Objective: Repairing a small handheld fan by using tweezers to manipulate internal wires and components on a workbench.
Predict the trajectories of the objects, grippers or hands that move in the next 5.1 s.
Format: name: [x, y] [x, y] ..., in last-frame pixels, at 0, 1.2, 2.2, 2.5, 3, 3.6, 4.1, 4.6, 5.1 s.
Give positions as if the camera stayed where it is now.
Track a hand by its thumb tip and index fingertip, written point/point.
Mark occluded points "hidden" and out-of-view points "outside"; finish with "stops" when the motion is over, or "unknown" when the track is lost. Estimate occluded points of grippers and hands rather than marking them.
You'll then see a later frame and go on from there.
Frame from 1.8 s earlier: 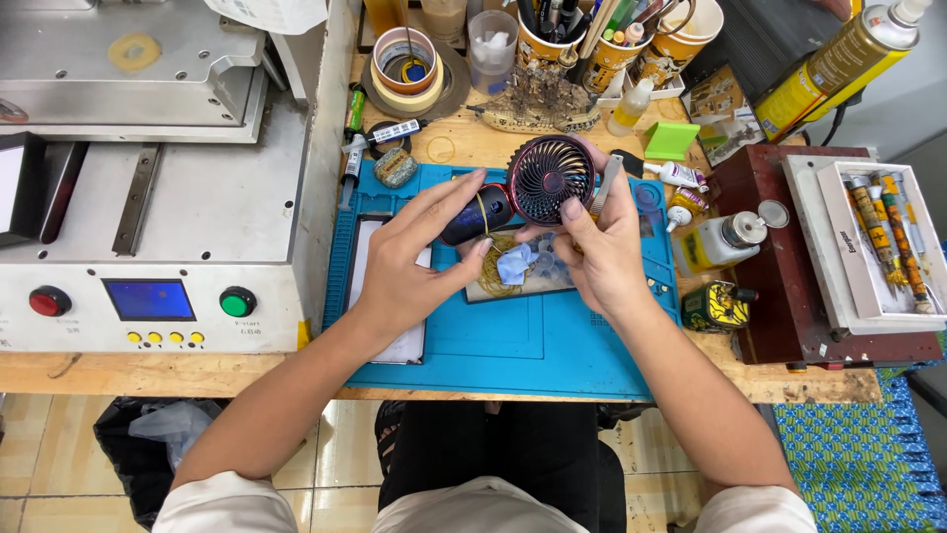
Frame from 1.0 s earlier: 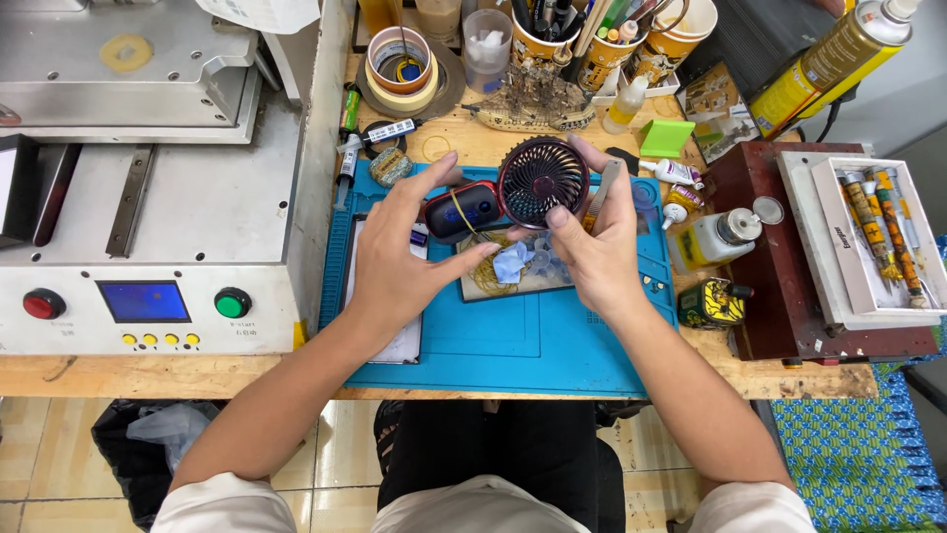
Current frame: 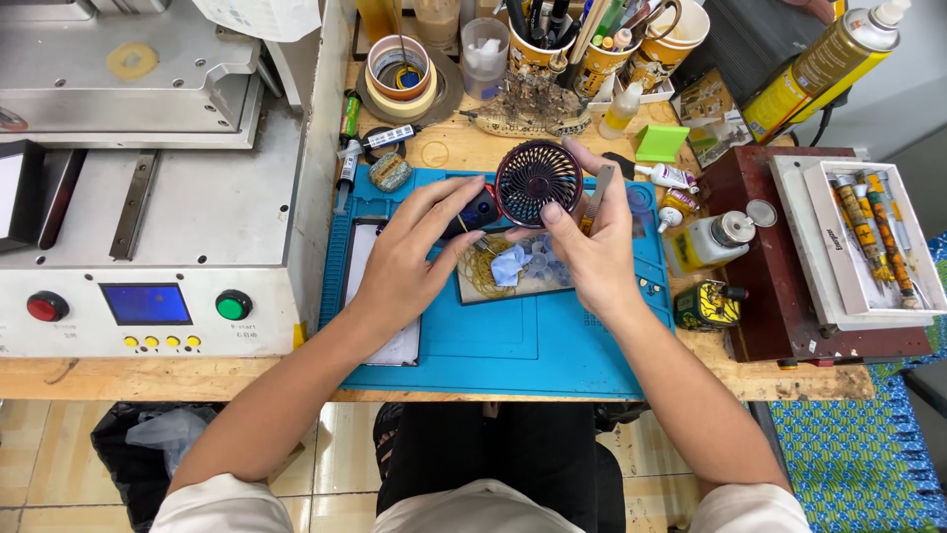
black and red handheld fan: [515, 192] [514, 197] [506, 203] [514, 196] [513, 194] [505, 199] [507, 198] [488, 199] [481, 198]
flat metal tweezers: [598, 194] [588, 201] [574, 213] hidden hidden hidden hidden hidden hidden
left hand: [474, 230]/[484, 178] [470, 221]/[504, 219] [488, 247]/[476, 188] [495, 243]/[463, 166] [475, 234]/[452, 190] [480, 236]/[459, 191] [480, 236]/[469, 187] [475, 231]/[460, 181] [470, 231]/[455, 184]
right hand: [547, 202]/[571, 138] [532, 213]/[573, 138] [514, 224]/[553, 139] [522, 216]/[563, 138] [518, 218]/[566, 140] [511, 225]/[556, 146] [511, 222]/[554, 144] [539, 208]/[559, 147] outside/[928, 210]

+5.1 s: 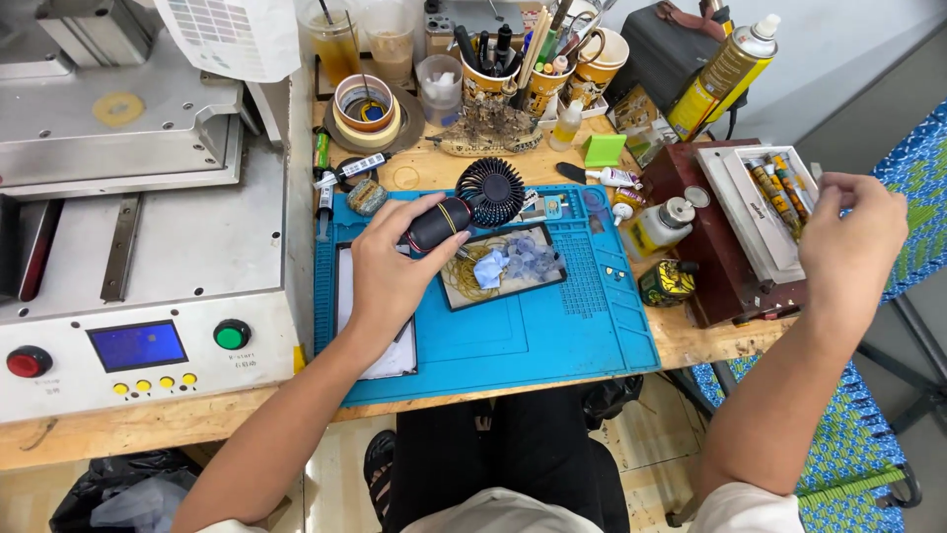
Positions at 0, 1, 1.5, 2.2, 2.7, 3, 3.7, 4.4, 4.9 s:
black and red handheld fan: [469, 206] [432, 184] [402, 169] [465, 230] [523, 195] [542, 185] [520, 202] [492, 251] [497, 255]
small light blue cloth: [490, 268] [489, 272] [477, 256] [419, 274] [379, 286] stops
left hand: [462, 236]/[446, 196] [426, 210]/[403, 176] [398, 197]/[371, 162] [467, 250]/[454, 209] [481, 282]/[476, 273] [487, 275]/[484, 274] [462, 223]/[462, 220] stops
right hand: [843, 189]/[823, 180] [498, 273]/[502, 256] [486, 247]/[489, 246] [448, 260]/[447, 172] [509, 189]/[494, 182] [556, 157]/[502, 175] [528, 170]/[506, 183] [481, 253]/[472, 226] [473, 251]/[460, 215]

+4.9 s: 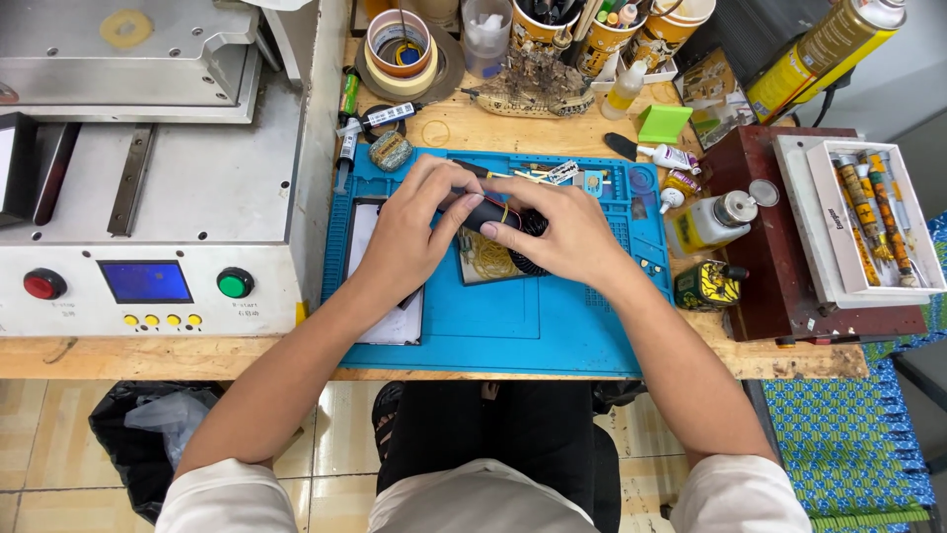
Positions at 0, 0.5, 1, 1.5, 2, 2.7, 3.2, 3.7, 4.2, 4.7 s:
black and red handheld fan: [512, 232] [510, 230] [567, 182] [512, 293] [523, 223] [579, 180] [539, 270] [517, 233] [521, 216] [516, 222]
yellow rubber band: [490, 197] [488, 194] [496, 166] [467, 282] [491, 190] [502, 166] [483, 242] [487, 201] [495, 179] [490, 187]
left hand: [473, 196]/[478, 191] [473, 191]/[475, 191] [467, 181]/[462, 196] [472, 205]/[478, 240] [479, 204]/[489, 208] [468, 183]/[472, 201] [468, 188]/[508, 220] [489, 209]/[496, 187] [454, 174]/[441, 150] [477, 199]/[488, 163]
right hand: [487, 225]/[478, 182] [490, 226]/[485, 192] [565, 142]/[555, 131] [482, 293]/[464, 273] [508, 197]/[498, 158] [583, 138]/[576, 109] [515, 259]/[503, 246] [496, 211]/[484, 176] [503, 198]/[500, 160] [491, 204]/[484, 161]

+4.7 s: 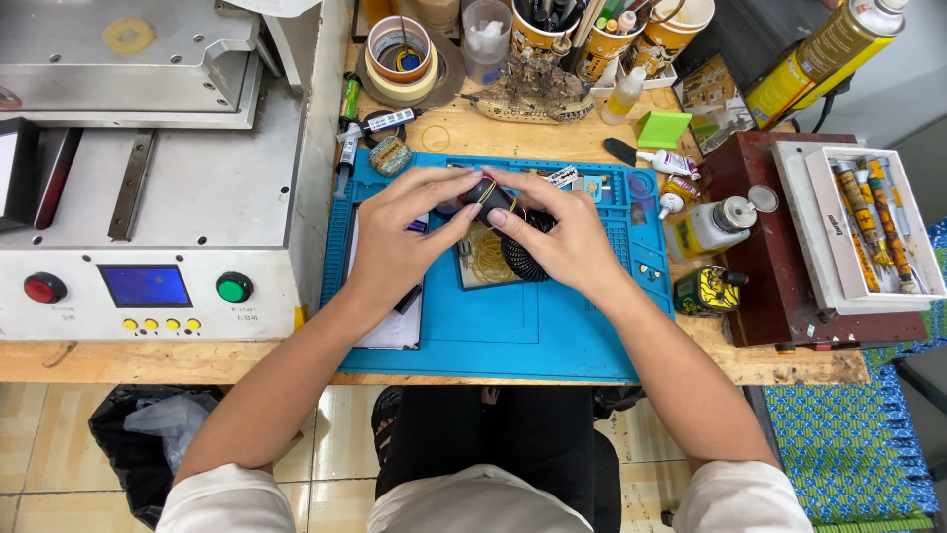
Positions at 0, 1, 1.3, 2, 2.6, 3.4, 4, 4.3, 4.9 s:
black and red handheld fan: [512, 228] [509, 229] [507, 232] [507, 225] [525, 177] [496, 203] [515, 179] [518, 178] [538, 169]
yellow rubber band: [487, 192] [484, 196] [479, 199] [484, 191] [570, 134] [532, 258] [530, 241] [537, 237] [558, 232]
yellow rubber band: hidden hidden hidden hidden hidden hidden hidden [495, 254] [483, 230]
left hand: [474, 205]/[484, 169] [472, 207]/[482, 176] [471, 209]/[475, 187] [485, 221]/[474, 170] [498, 233]/[488, 187] [449, 201]/[438, 122] [483, 266]/[479, 259] [490, 258]/[490, 252] [478, 242]/[477, 226]
right hand: [488, 210]/[481, 167] [488, 216]/[480, 171] [481, 222]/[476, 175] [487, 214]/[491, 153] [564, 159]/[554, 125] [503, 208]/[488, 190] [516, 185]/[523, 158] [522, 180]/[527, 155] [556, 151]/[535, 150]

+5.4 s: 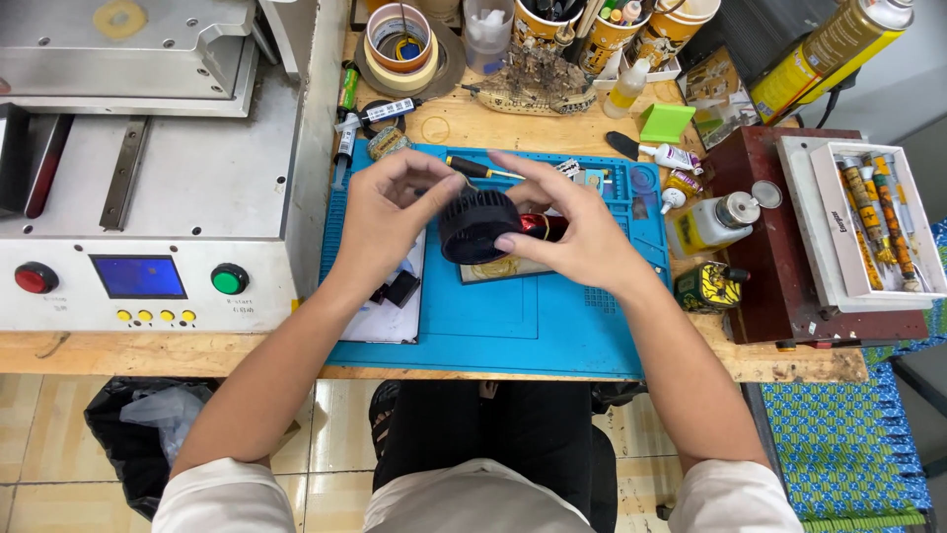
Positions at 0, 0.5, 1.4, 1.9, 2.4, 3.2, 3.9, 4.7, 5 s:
black and red handheld fan: [500, 228] [492, 231] [493, 234] [506, 220] [529, 191] [545, 165] [559, 155] [585, 144] [587, 142]
yellow rubber band: [469, 185] [469, 197] [470, 201] [478, 184] [473, 168] [534, 168] [542, 171] [537, 154] [537, 153]
left hand: [460, 183]/[455, 175] [466, 193]/[462, 178] [466, 194]/[463, 182] [463, 187]/[465, 183] [462, 185]/[459, 178] [490, 249]/[508, 203] [486, 236]/[502, 209] [468, 187]/[481, 180] [467, 184]/[479, 182]
right hand: [498, 245]/[497, 154] [488, 245]/[478, 174] [484, 244]/[472, 194] [501, 218]/[493, 174] [542, 170]/[533, 141] [544, 162]/[562, 116] [562, 152]/[581, 110] [606, 123]/[592, 119] [609, 119]/[594, 119]

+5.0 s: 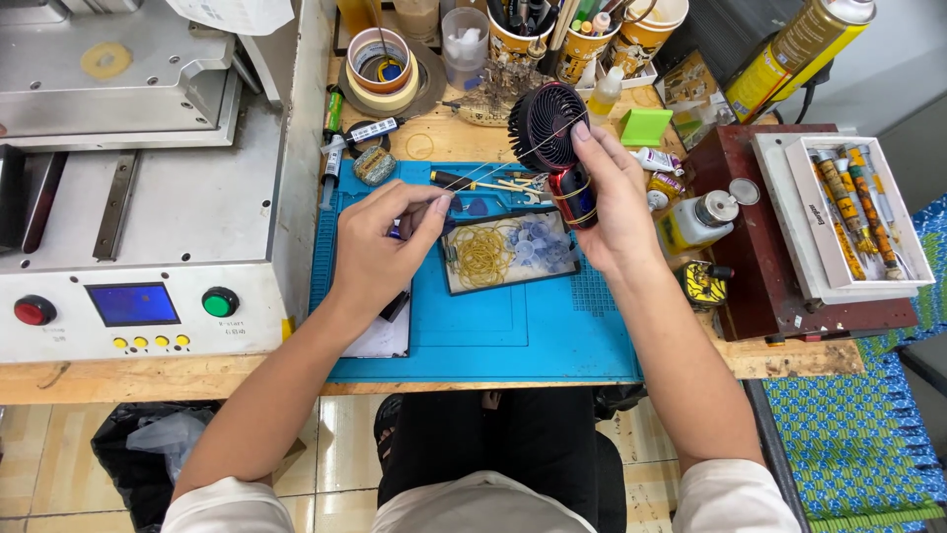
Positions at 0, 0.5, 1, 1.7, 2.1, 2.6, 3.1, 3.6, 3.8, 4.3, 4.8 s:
black and red handheld fan: [559, 150] [564, 152] [552, 163] [554, 159] [552, 165] [551, 175] [552, 182] [488, 232] [477, 241] stops
yellow rubber band: [583, 216] [589, 219] [583, 225] [584, 225] [582, 230] [573, 235] hidden hidden hidden hidden hidden
yellow rubber band: [509, 163] [505, 172] [507, 195] [503, 180] [495, 188] [491, 197] [486, 197] [478, 247] [472, 238] [473, 243] [464, 249]
left hand: [441, 196]/[453, 194] [450, 211]/[437, 222] [434, 266]/[413, 273] [451, 211]/[438, 242] [415, 169]/[411, 216] [414, 176]/[420, 203] [362, 153]/[460, 166] [409, 192]/[463, 179] [435, 211]/[455, 180] [435, 221]/[467, 206] [465, 270]/[481, 232]
right hand: [578, 127]/[565, 127] [582, 127]/[565, 140] [568, 137]/[551, 142] [570, 132]/[555, 148] [570, 137]/[550, 142] [573, 148]/[551, 132] [585, 156]/[563, 129] [497, 249]/[496, 184] [476, 263]/[474, 207] [481, 262]/[475, 213] [478, 263]/[468, 219]

